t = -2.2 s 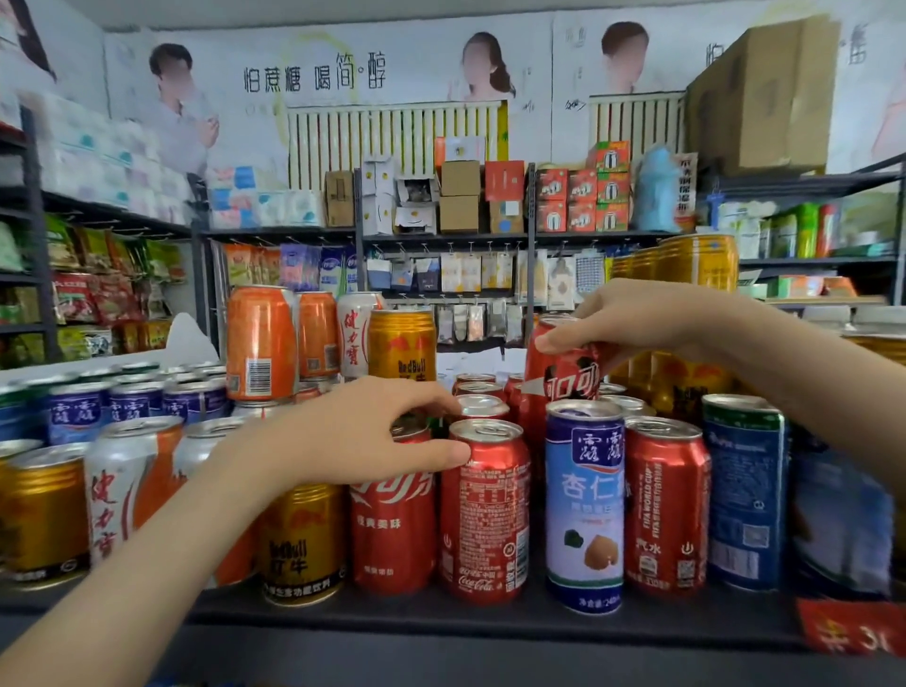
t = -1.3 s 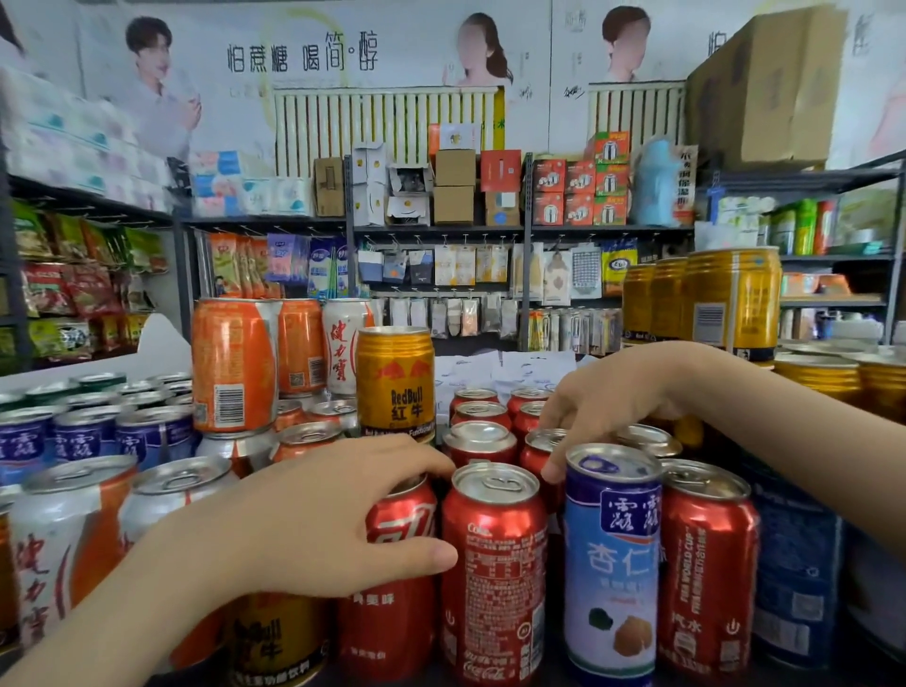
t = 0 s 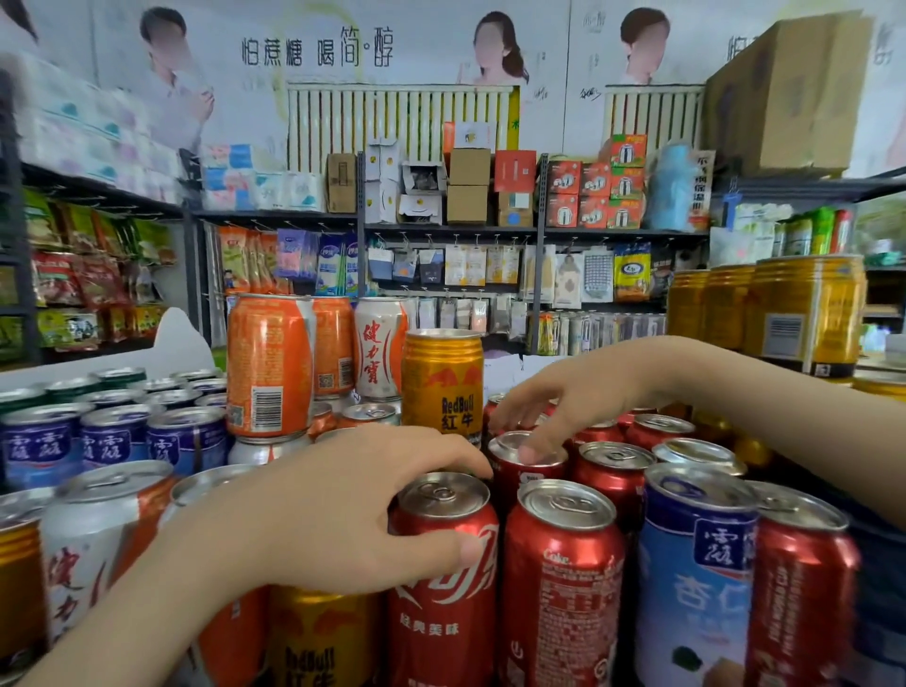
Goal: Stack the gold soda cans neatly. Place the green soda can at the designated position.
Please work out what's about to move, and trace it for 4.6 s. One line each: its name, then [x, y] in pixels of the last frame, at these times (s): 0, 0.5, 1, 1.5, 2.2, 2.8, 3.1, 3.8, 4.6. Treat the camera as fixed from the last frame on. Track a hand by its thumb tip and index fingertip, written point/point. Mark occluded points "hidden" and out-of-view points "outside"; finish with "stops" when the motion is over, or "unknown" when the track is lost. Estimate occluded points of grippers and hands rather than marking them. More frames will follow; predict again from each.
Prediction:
red Coca-Cola can with black lettering: [524, 467] [522, 460] [530, 449] [567, 350] [640, 314] [591, 363] [550, 413] [525, 459] [550, 466]
left hand: [490, 573]/[509, 482] [513, 557]/[517, 471] [508, 542]/[526, 473] [527, 509]/[519, 450] [692, 332]/[612, 212] [606, 429]/[538, 250] [503, 529]/[479, 389] [505, 592]/[501, 474] [596, 620]/[546, 418]
right hand: [511, 457]/[483, 428] [537, 487]/[480, 431] [536, 465]/[488, 411] [591, 335]/[553, 286] [673, 292]/[629, 206] [553, 345]/[588, 315] [524, 364]/[560, 362] [498, 457]/[513, 435] [628, 397]/[596, 374]

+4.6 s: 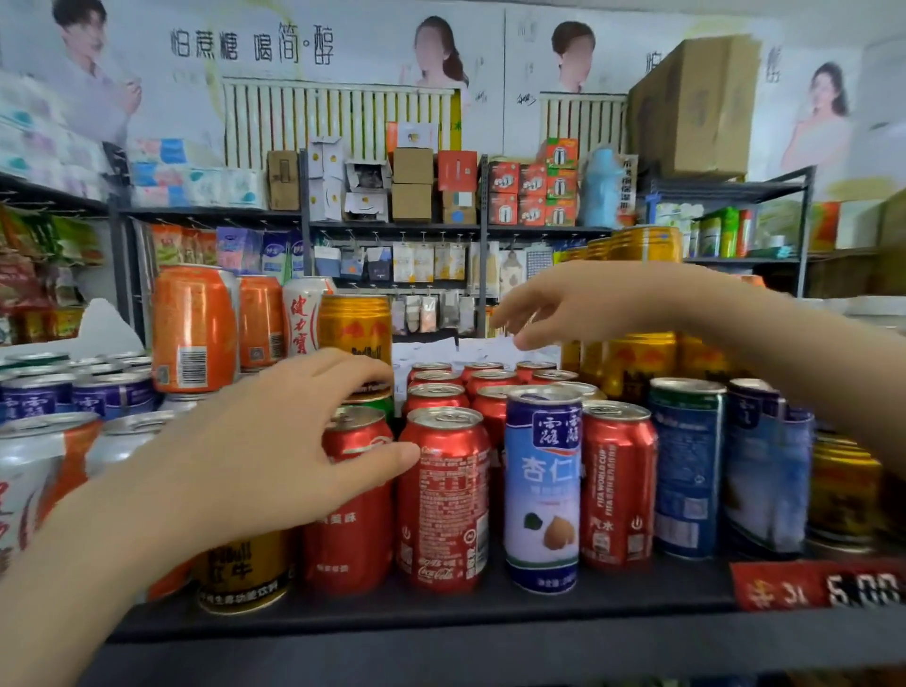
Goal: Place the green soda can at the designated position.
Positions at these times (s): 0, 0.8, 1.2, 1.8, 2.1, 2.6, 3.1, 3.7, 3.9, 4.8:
red Coca-Cola can with white ribbon: [573, 392] [582, 394] [573, 395] [572, 388] [584, 355] [615, 198] [573, 189] [644, 303] [621, 331] [580, 373]
left hand: [425, 457]/[425, 349] [580, 444]/[549, 362] [565, 420]/[540, 379] [542, 454]/[525, 390] [561, 438]/[541, 393] [526, 186]/[521, 272] [601, 167]/[542, 174] [602, 370]/[554, 291] [549, 418]/[512, 362] [516, 476]/[504, 385]
right hand: [504, 340]/[485, 327] [567, 413]/[553, 387] [563, 417]/[562, 396] [563, 406]/[530, 373] [570, 350]/[537, 310] [617, 185]/[598, 115] [619, 217]/[613, 184] [600, 261]/[628, 226] [573, 290]/[604, 272] [537, 374]/[558, 362]

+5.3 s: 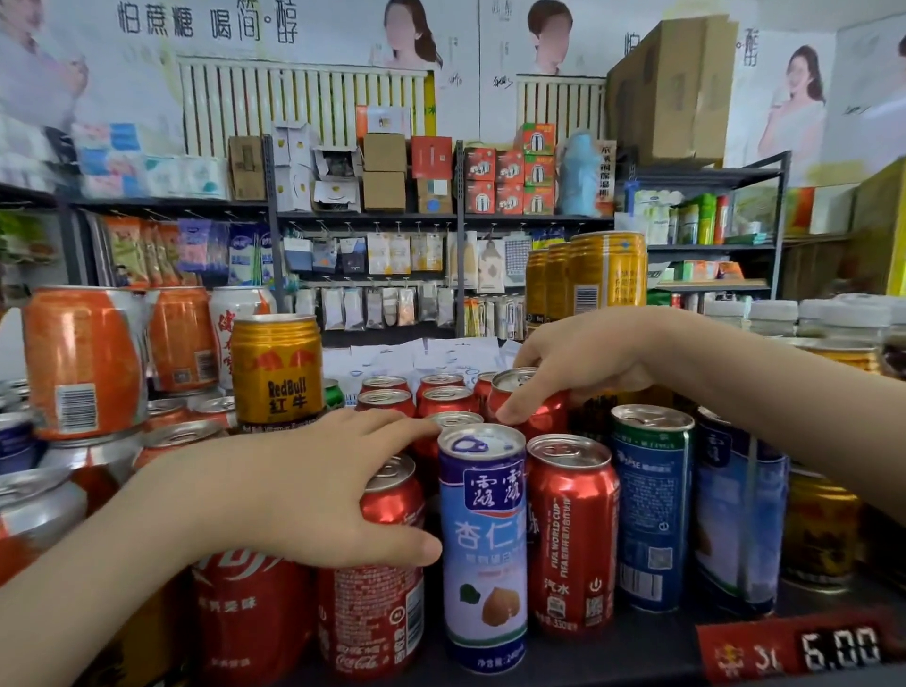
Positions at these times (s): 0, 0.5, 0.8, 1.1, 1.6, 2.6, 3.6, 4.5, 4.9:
red Coca-Cola can with white ribbon: [527, 408] [521, 424] [539, 424] [539, 424] hidden hidden hidden hidden hidden
left hand: [446, 553]/[452, 409] [449, 550]/[457, 407] [449, 542]/[455, 409] [464, 503]/[456, 406] [373, 585]/[353, 495] outside outside outside outside
right hand: [501, 421]/[508, 400] [522, 452]/[502, 421] [498, 440]/[490, 408] [490, 356]/[497, 356] [533, 541]/[516, 477] outside outside unknown

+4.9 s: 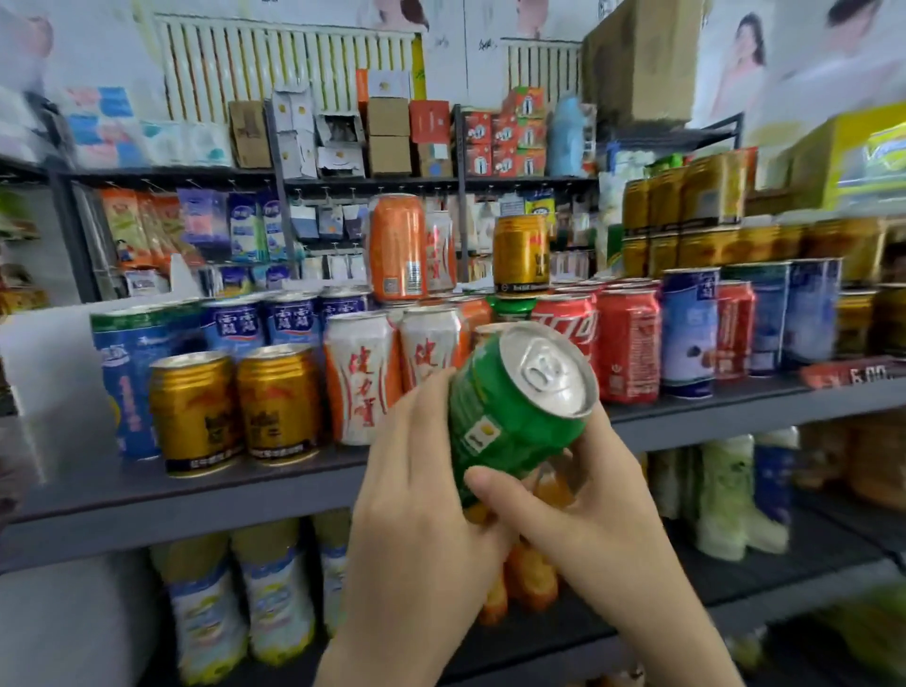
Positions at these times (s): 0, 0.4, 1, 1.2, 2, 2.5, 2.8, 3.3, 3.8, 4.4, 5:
green Sprite can: [518, 408] [814, 374] [735, 365] [725, 365] [622, 367] [586, 355] [571, 349] [567, 342] stops
red Coca-Cola can with white lettering: [566, 323] [566, 323] [574, 351] [583, 346] [528, 321] [495, 356] [499, 394] [518, 458] [697, 430] outside [888, 349]
blue Lulu almond drink can: [688, 331] [688, 331] [688, 331] [688, 331] [688, 331] [688, 331] [688, 331] [688, 331] [688, 331] [688, 331] [706, 327]
left hand: [533, 464]/[454, 363] [693, 369]/[659, 316] [612, 303]/[535, 278] [621, 303]/[555, 271] [559, 261]/[504, 230] [517, 301]/[467, 263] [522, 346]/[475, 305] [573, 415]/[498, 344] [782, 428]/[673, 325] [759, 274]/[672, 268] [741, 286]/[677, 293]
right hand: [457, 479]/[510, 355] [812, 421]/[795, 333] [721, 391]/[730, 334] [713, 389]/[722, 336] [609, 374]/[624, 332] [566, 365]/[622, 309] [572, 383]/[603, 332] [508, 538]/[507, 397] [662, 485]/[668, 393] [891, 383]/outside [866, 376]/[861, 332]

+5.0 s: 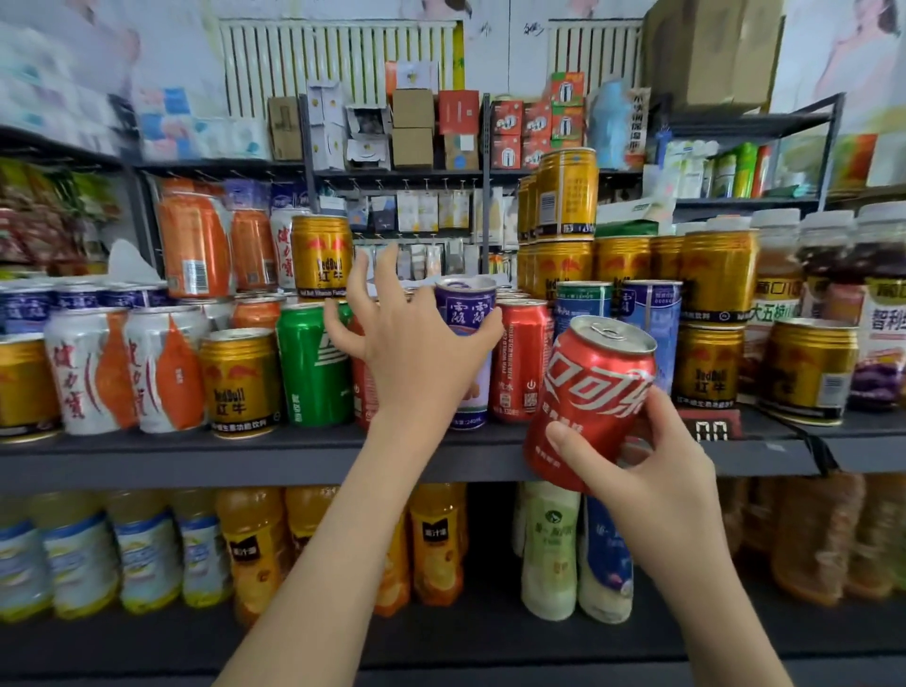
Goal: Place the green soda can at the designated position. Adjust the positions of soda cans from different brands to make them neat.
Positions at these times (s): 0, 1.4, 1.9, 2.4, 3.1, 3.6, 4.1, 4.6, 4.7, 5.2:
red Coca-Cola can with white lettering: [590, 404] [462, 363] [454, 362] stops
blue Lulu almond drink can: [466, 351] [204, 457] [203, 504] [82, 586] outside outside outside outside outside outside
gold Red Bull can: [21, 387] [21, 387] [21, 387] [21, 387] [21, 387] [21, 387] [9, 375] outside outside outside
left hand: [495, 308]/[441, 310] [234, 386]/[261, 353] [247, 420]/[253, 404] [144, 470]/[136, 463] outside outside outside outside outside outside
right hand: [549, 434]/[590, 377] [431, 376]/[507, 328] [429, 417]/[488, 359] [79, 621]/[144, 548] outside outside outside outside outside outside

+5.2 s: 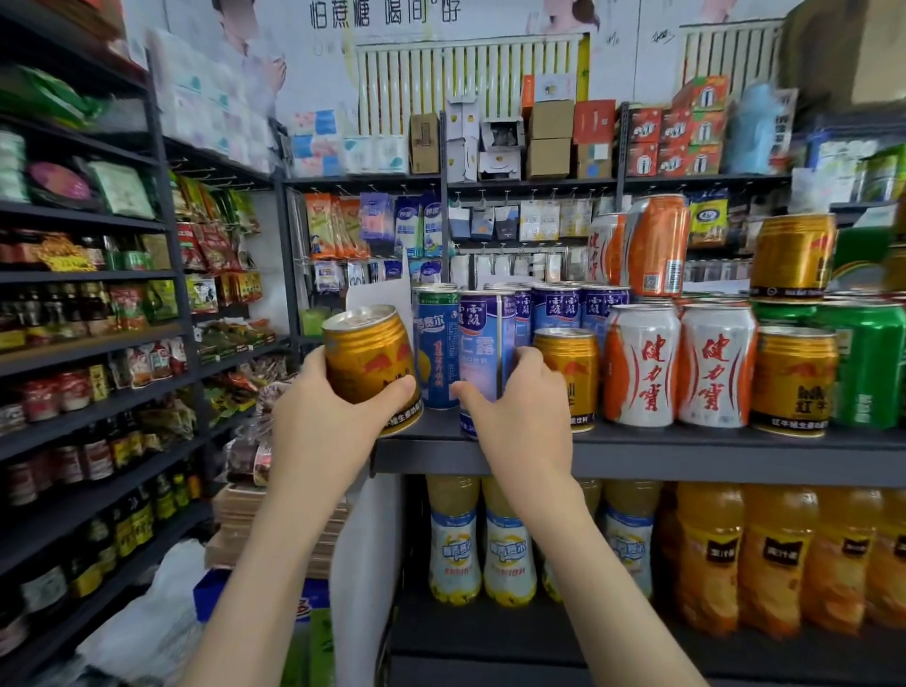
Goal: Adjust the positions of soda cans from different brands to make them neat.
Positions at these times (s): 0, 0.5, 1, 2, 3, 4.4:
blue Lulu almond drink can: [486, 363] [496, 351] [500, 322] hidden hidden hidden
gold Red Bull can: [372, 371] [386, 391] [521, 407] outside outside outside
left hand: [411, 373]/[367, 348] [421, 403]/[383, 364] [563, 449]/[515, 367] outside outside outside
right hand: [458, 377]/[508, 350] [479, 387]/[529, 328] [508, 431]/[533, 359] outside outside outside

